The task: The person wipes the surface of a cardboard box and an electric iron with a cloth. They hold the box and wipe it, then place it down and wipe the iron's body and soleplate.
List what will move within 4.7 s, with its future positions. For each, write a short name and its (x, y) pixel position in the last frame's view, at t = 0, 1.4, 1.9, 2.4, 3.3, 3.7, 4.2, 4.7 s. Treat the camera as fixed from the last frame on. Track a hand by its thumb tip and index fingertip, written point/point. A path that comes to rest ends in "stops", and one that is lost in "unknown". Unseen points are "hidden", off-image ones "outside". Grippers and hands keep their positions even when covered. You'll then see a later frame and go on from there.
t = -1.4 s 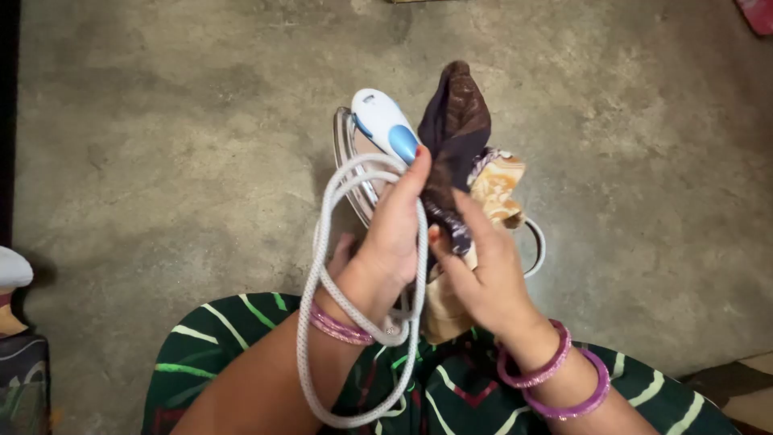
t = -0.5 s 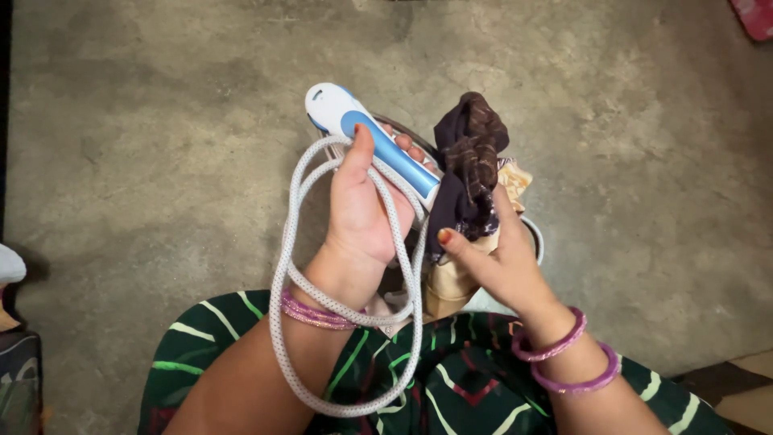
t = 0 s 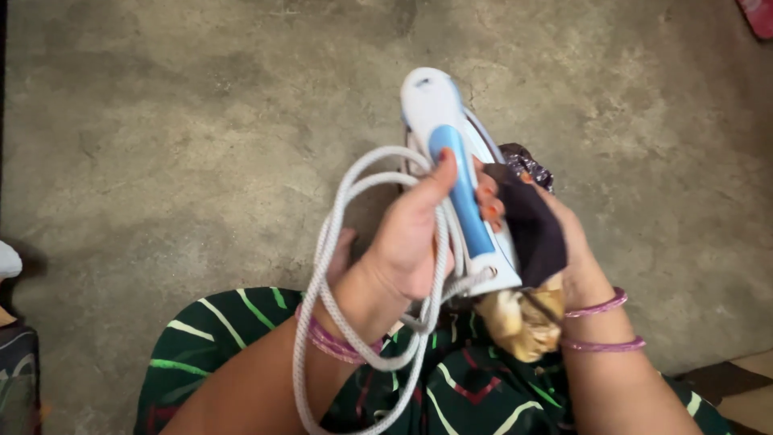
white and blue electric iron with cord: (459, 187) (422, 174) (494, 204) (526, 234) (419, 164) (467, 206) (562, 236) (449, 159)
dark purple and tan patterned cloth: (529, 248) (509, 285) (565, 248) (602, 261) (509, 160) (521, 154) (480, 168) (527, 289)
left hand: (445, 153)/(474, 169) (364, 111)/(398, 129) (483, 169)/(509, 196) (506, 197)/(533, 231) (410, 120)/(421, 145) (500, 190)/(507, 220) (552, 247)/(536, 299) (391, 93)/(426, 116)
right hand: (525, 175)/(483, 176) (486, 218)/(489, 173) (594, 165)/(522, 196) (540, 262)/(524, 237) (498, 203)/(503, 177) (520, 202)/(515, 183) (542, 272)/(556, 192) (518, 207)/(478, 197)

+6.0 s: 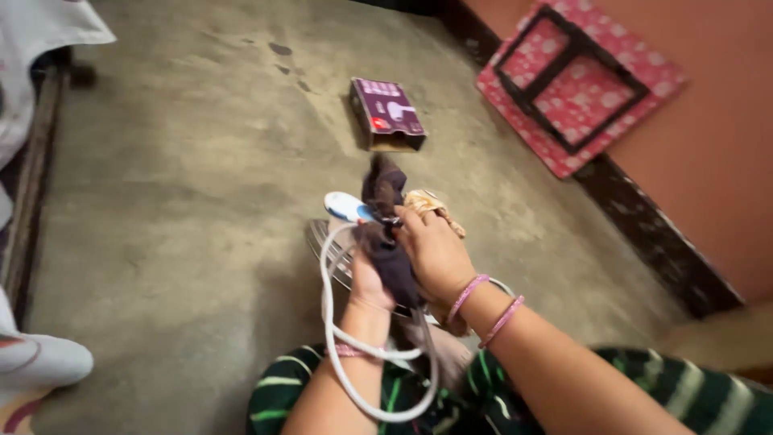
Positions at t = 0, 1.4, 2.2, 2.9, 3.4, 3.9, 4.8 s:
white and blue electric iron with cord: (348, 242) (292, 237) (247, 235) (314, 235) stops
dark purple and tan patterned cloth: (396, 224) (464, 190) (550, 270) (562, 254) (520, 227) (555, 275) (562, 301)
purple cardboard hair dryer box: (386, 114) (403, 97) (470, 207) (466, 257) (444, 243) (462, 235) (508, 225)
left hand: (359, 218)/(396, 210) (303, 221)/(314, 224) (269, 284)/(255, 278) (444, 293)/(430, 263) (420, 271)/(403, 243) (419, 272)/(431, 263) (367, 256)/(406, 237)
right hand: (400, 238)/(398, 210) (462, 156)/(455, 152) (536, 225)/(516, 212) (483, 313)/(485, 249) (502, 269)/(517, 214) (519, 213)/(505, 199) (577, 287)/(549, 280)

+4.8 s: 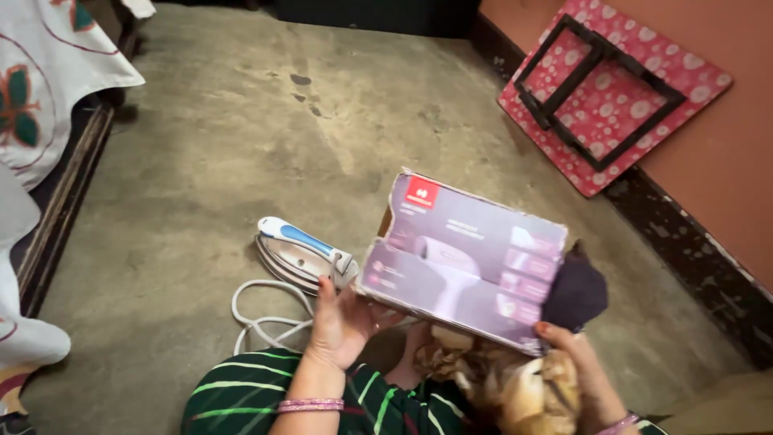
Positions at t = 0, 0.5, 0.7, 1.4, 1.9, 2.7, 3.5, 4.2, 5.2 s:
dark purple and tan patterned cloth: (537, 344) (541, 298) (538, 288) (434, 295) (514, 315) (567, 325) (533, 322) (469, 386) (570, 241)
purple cardboard hair dryer box: (461, 260) (438, 302) (436, 302) (434, 271) (428, 287) (459, 314) (432, 287) (412, 281) (409, 278)
left hand: (327, 281)/(380, 266) (386, 308)/(393, 293) (386, 313)/(405, 308) (392, 317)/(411, 310) (393, 315)/(399, 296) (387, 305)/(408, 304) (392, 310)/(405, 302) (372, 294)/(395, 287) (416, 317)/(395, 297)
right hand: (549, 331)/(529, 321) (526, 302)/(541, 288) (533, 302)/(558, 278) (433, 364)/(424, 303) (496, 317)/(473, 334) (564, 342)/(546, 335) (568, 295)/(508, 285) (489, 329)/(462, 324) (600, 248)/(591, 224)

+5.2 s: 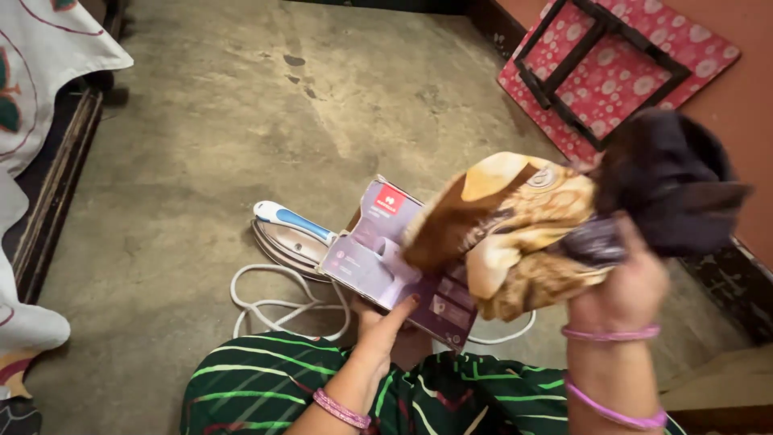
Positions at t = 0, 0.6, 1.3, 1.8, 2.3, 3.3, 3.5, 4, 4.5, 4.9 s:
dark purple and tan patterned cloth: (568, 217) (501, 240) (470, 360) (498, 361) (544, 354) (565, 374) (561, 369) (593, 268) (450, 268) (533, 264)
purple cardboard hair dryer box: (405, 260) (424, 273) (413, 259) (446, 243) (477, 275) (472, 288) (467, 286) (478, 308) (457, 296) (447, 312)
left hand: (412, 299)/(391, 279) (421, 314)/(383, 276) (391, 288)/(387, 268) (360, 277)/(374, 258) (408, 311)/(411, 290) (403, 314)/(412, 299) (400, 306)/(404, 284) (414, 341)/(416, 294) (418, 329)/(397, 276) (411, 329)/(400, 282)
right hand: (599, 224)/(590, 200) (486, 271)/(507, 255) (494, 295)/(465, 294) (499, 317)/(487, 293) (565, 300)/(537, 289) (559, 327)/(544, 313) (547, 323)/(532, 297) (563, 274)/(575, 271) (404, 312)/(424, 296) (507, 287)/(515, 269)

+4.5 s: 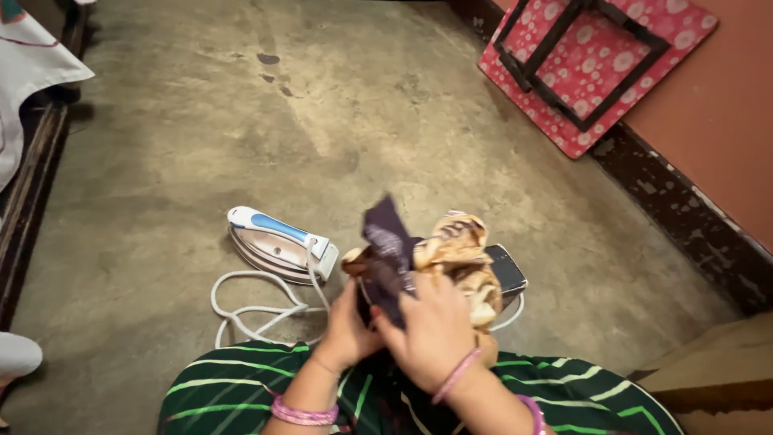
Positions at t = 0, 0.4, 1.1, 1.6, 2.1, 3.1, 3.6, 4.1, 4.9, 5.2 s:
dark purple and tan patterned cloth: (429, 266) (517, 256) (524, 298) (474, 306) (459, 305) (545, 278) (546, 288) (507, 301) (471, 265) (460, 318)
purple cardboard hair dryer box: (441, 292) (430, 310) (431, 306) (402, 267) (405, 256) (438, 252) (418, 225) (430, 260) (422, 240) (432, 228)
left hand: (402, 328)/(380, 276) (394, 329)/(383, 282) (377, 309)/(373, 281) (336, 276)/(344, 266) (335, 276)/(351, 264) (378, 272)/(375, 256) (345, 252)/(349, 229) (386, 260)/(384, 243) (383, 232)/(382, 229) (384, 238)/(381, 230)
right hand: (383, 314)/(405, 295) (492, 281)/(500, 262) (520, 266)/(510, 263) (498, 276)/(474, 278) (472, 275)/(456, 274) (485, 279)/(480, 279) (524, 312)/(525, 267) (449, 349)/(435, 298) (474, 262)/(488, 251) (487, 272)/(462, 268)

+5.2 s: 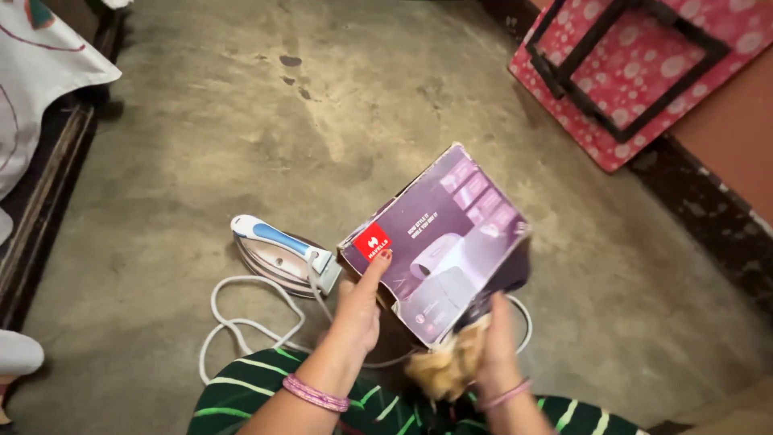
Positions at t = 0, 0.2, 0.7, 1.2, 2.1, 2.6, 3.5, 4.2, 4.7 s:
dark purple and tan patterned cloth: (465, 338) (526, 321) (448, 359) (574, 316) (506, 343) (453, 295) (435, 353) (548, 362) (474, 370)
purple cardboard hair dryer box: (435, 245) (461, 265) (465, 254) (454, 271) (391, 242) (398, 261) (376, 251) (464, 342) (416, 261)
left hand: (383, 256)/(382, 245) (391, 263)/(395, 252) (417, 285)/(405, 270) (397, 286)/(385, 250) (381, 271)/(379, 254) (403, 297)/(365, 265) (353, 269)/(357, 260) (413, 313)/(433, 323) (376, 266)/(393, 266)
right hand: (496, 291)/(470, 285) (557, 279)/(529, 264) (466, 308)/(460, 287) (567, 286)/(549, 263) (519, 303)/(520, 288) (418, 338)/(475, 274) (433, 337)/(448, 303) (532, 312)/(526, 297) (497, 319)/(476, 312)

